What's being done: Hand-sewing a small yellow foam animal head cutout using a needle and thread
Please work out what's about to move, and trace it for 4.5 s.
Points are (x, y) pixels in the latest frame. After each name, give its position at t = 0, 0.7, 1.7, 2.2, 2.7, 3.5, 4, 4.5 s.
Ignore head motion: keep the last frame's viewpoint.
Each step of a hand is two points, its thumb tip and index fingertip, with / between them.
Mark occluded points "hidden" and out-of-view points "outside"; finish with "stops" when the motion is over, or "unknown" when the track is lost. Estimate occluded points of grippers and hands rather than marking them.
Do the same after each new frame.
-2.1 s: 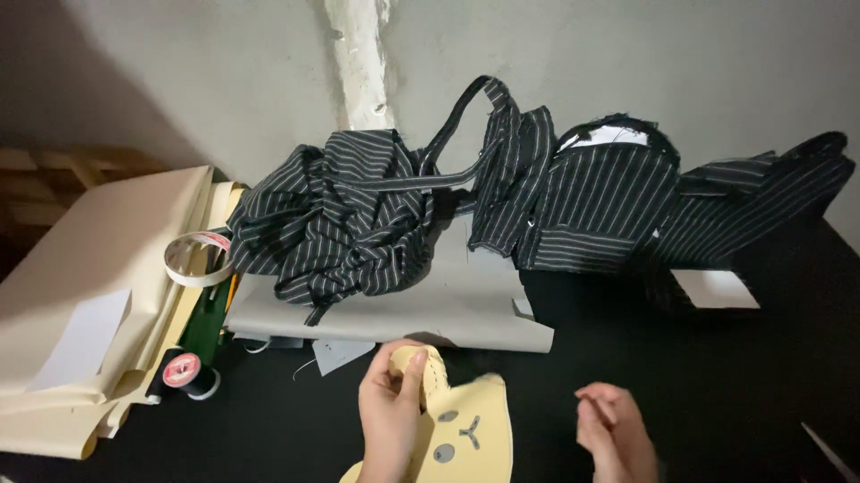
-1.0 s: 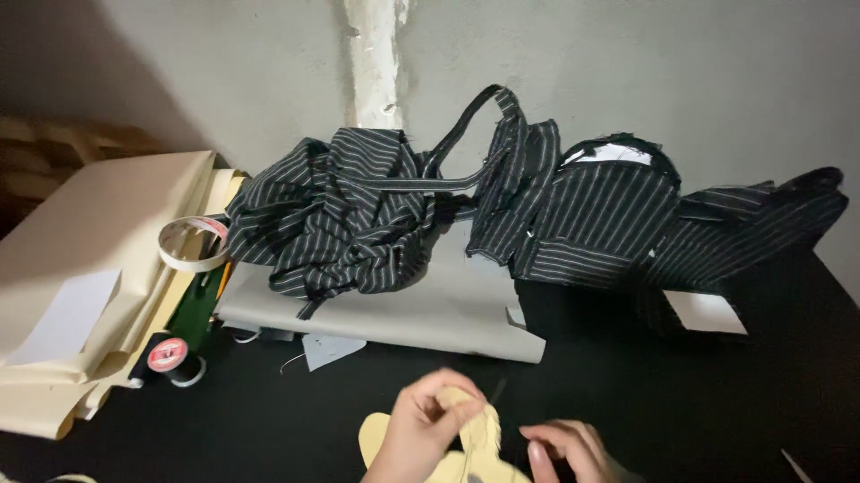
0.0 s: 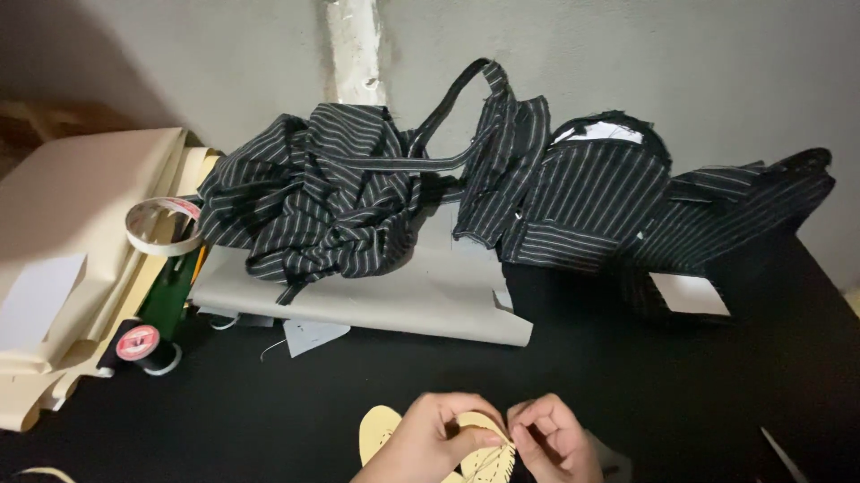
sewing needle with black thread: hidden hidden (511, 413) hidden hidden (505, 388) (516, 400) hidden
small grey scrap with Y-shaped cutout: (613, 462) (613, 462) (613, 462) (613, 462) (613, 462) (613, 462) (602, 468) (536, 440)
left hand: (503, 433)/(506, 435) (501, 427)/(503, 429) (505, 425)/(506, 426) (503, 436)/(520, 441) (510, 434)/(520, 436) (490, 402)/(496, 407) (498, 416)/(505, 422) (513, 429)/(521, 433)
right hand: (516, 429)/(519, 428) (517, 422)/(511, 420) (521, 419)/(513, 414) (526, 425)/(530, 422) (529, 414)/(516, 421) (596, 404)/(607, 403) (600, 458)/(602, 448) (537, 419)/(530, 422)

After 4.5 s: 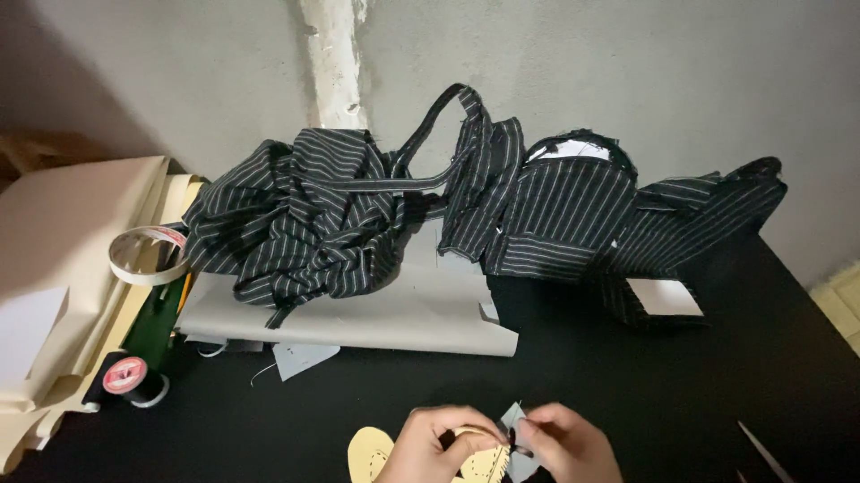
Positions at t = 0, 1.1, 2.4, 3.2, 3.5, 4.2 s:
yellow foam bunny head cutout: (473, 466) outside (451, 474) outside outside (447, 482)
small grey scrap with Y-shaped cutout: (517, 440) (506, 460) hidden (619, 400) stops
left hand: (499, 434)/(507, 438) (497, 449)/(497, 456) (481, 420)/(474, 430) (489, 432)/(481, 442) (487, 435)/(474, 451) (484, 428)/(477, 436)
right hand: (523, 424)/(517, 427) (518, 432)/(515, 433) (577, 394)/(583, 391) (574, 389)/(556, 388) (631, 369)/(622, 369) (502, 460)/(506, 466)

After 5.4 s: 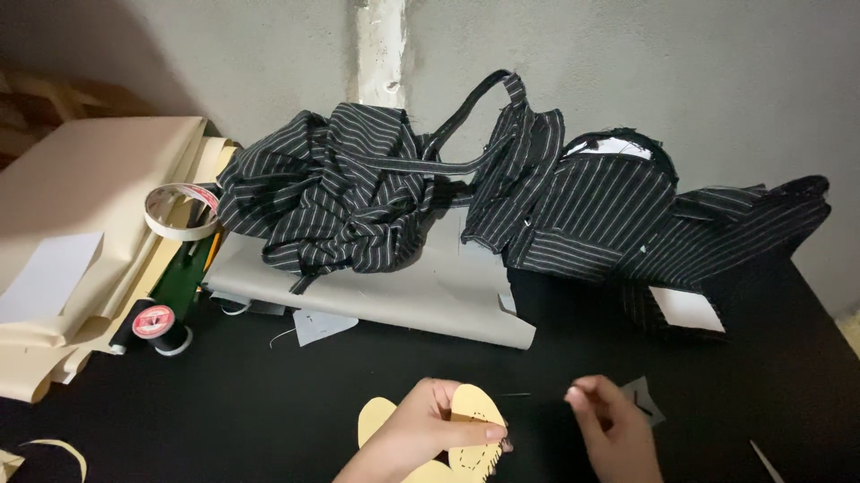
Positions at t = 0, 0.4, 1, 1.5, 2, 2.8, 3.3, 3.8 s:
yellow foam bunny head cutout: (462, 456) (462, 455) (465, 455) (459, 450) (456, 445) (467, 439) stops
sewing needle with black thread: (513, 394) (519, 410) (528, 436) (550, 378) hidden hidden hidden (529, 395)
left hand: (503, 435)/(508, 430) (503, 434)/(505, 432) (504, 439)/(503, 433) (494, 433)/(495, 429) (487, 436)/(490, 430) (500, 448)/(495, 440) (506, 449)/(499, 443) (499, 443)/(504, 439)
right hand: (573, 397)/(571, 394) (558, 399)/(548, 404) (525, 439)/(524, 450) (595, 378)/(580, 385) (684, 372)/(671, 377) (519, 430)/(541, 443) (519, 440)/(538, 437) (535, 411)/(565, 427)

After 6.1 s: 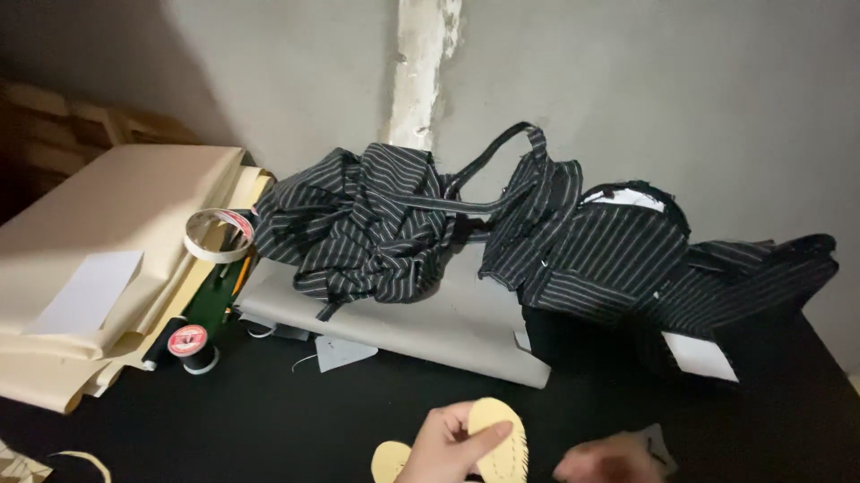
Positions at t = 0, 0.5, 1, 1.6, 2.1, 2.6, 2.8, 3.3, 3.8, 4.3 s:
yellow foam bunny head cutout: (494, 456) (494, 472) (500, 470) (503, 477) (500, 478) outside (491, 480) outside (503, 479) outside
sewing needle with black thread: hidden (531, 455) hidden hidden (521, 453) (525, 447) (520, 432) (524, 434) (519, 411) (545, 448)
small grey scrap with Y-shaped cutout: (657, 448) (657, 448) (657, 448) (657, 448) (657, 448) (657, 448) (657, 448) (657, 448) (659, 456) (592, 430)
left hand: (508, 426)/(515, 426) (515, 439)/(511, 445) (515, 440)/(513, 437) (524, 447)/(522, 438) (514, 438)/(524, 440) (508, 448)/(525, 452) (516, 435)/(519, 433) (524, 454)/(531, 458) (508, 428)/(516, 431) (521, 450)/(536, 461)
right hand: (587, 468)/(564, 469) (533, 462)/outside outside/(525, 477) (528, 468)/(524, 478) (526, 472)/(522, 458) (530, 472)/(525, 464) (520, 469)/(511, 468) (525, 458)/(520, 481) (669, 450)/(684, 451) (600, 438)/(599, 441)

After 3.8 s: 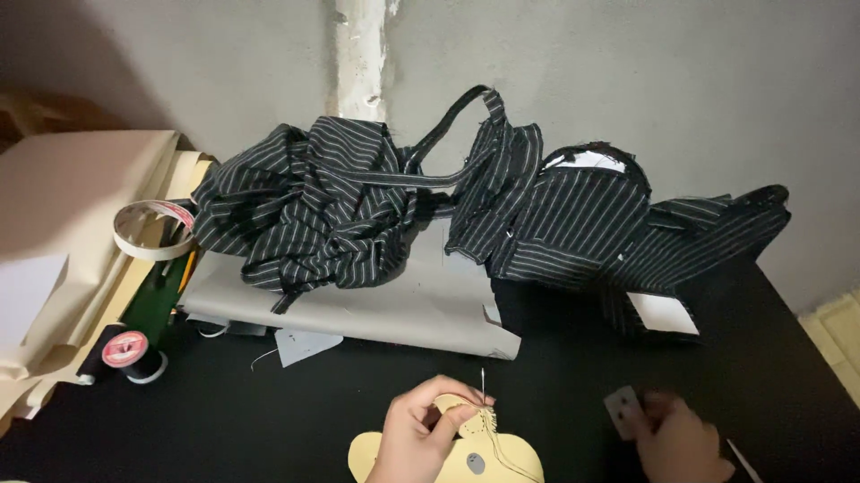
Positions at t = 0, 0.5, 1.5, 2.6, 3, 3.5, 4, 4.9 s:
yellow foam bunny head cutout: (470, 453) (478, 459) (487, 456) (480, 452) (481, 451) (492, 460) (493, 466) (489, 468)
sewing needle with black thread: (484, 385) (511, 418) (511, 412) hidden hidden hidden hidden hidden
small grey scrap with Y-shaped cutout: (623, 411) (553, 398) (520, 407) (499, 425) (499, 425) (510, 424) (508, 428) (529, 428)
left hand: (473, 403)/(482, 405) (487, 423)/(502, 433) (495, 425)/(508, 432) (489, 422)/(504, 423) (480, 437)/(496, 447) (479, 439)/(508, 453) (488, 443)/(507, 449) (511, 452)/(518, 455)
right hand: (634, 404)/(648, 402) (565, 402)/(565, 405) (530, 413)/(534, 418) (515, 437)/(520, 441) (517, 433)/(525, 426) (519, 432)/(529, 412) (516, 434)/(513, 407) (527, 427)/(523, 438)

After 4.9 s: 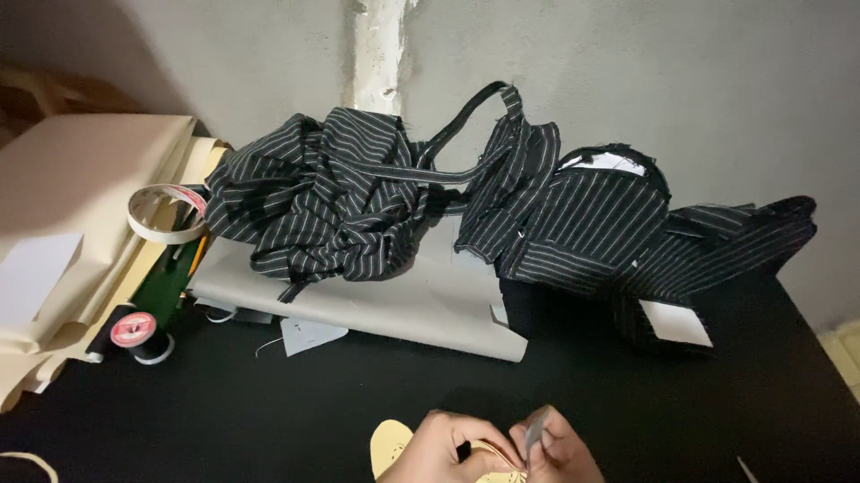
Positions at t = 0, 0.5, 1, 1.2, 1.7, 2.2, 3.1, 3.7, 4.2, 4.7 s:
yellow foam bunny head cutout: (493, 472) (486, 462) (467, 451) (455, 441) (459, 445) (467, 457) (470, 450) (491, 460) (486, 468) (476, 469)
small grey scrap with Y-shaped cutout: (535, 433) (640, 383) (726, 391) (750, 397) (575, 395) (512, 466) (549, 410) (530, 431) (556, 406) (600, 385)
left hand: (517, 458)/(524, 461) (510, 445)/(518, 442) (490, 419)/(496, 421) (476, 403)/(481, 407) (482, 404)/(481, 408) (491, 418)/(493, 414) (505, 439)/(493, 432) (523, 478)/(526, 469) outside/(521, 473) (513, 462)/(499, 459)
right hand: (532, 432)/(528, 443) (629, 393)/(629, 395) (716, 406)/(714, 402) (740, 408)/(724, 400) (580, 415)/(575, 394) (508, 478)/(511, 478) (547, 429)/(535, 433) (532, 436)/(514, 446) (556, 429)/(551, 436) (596, 403)/(594, 417)

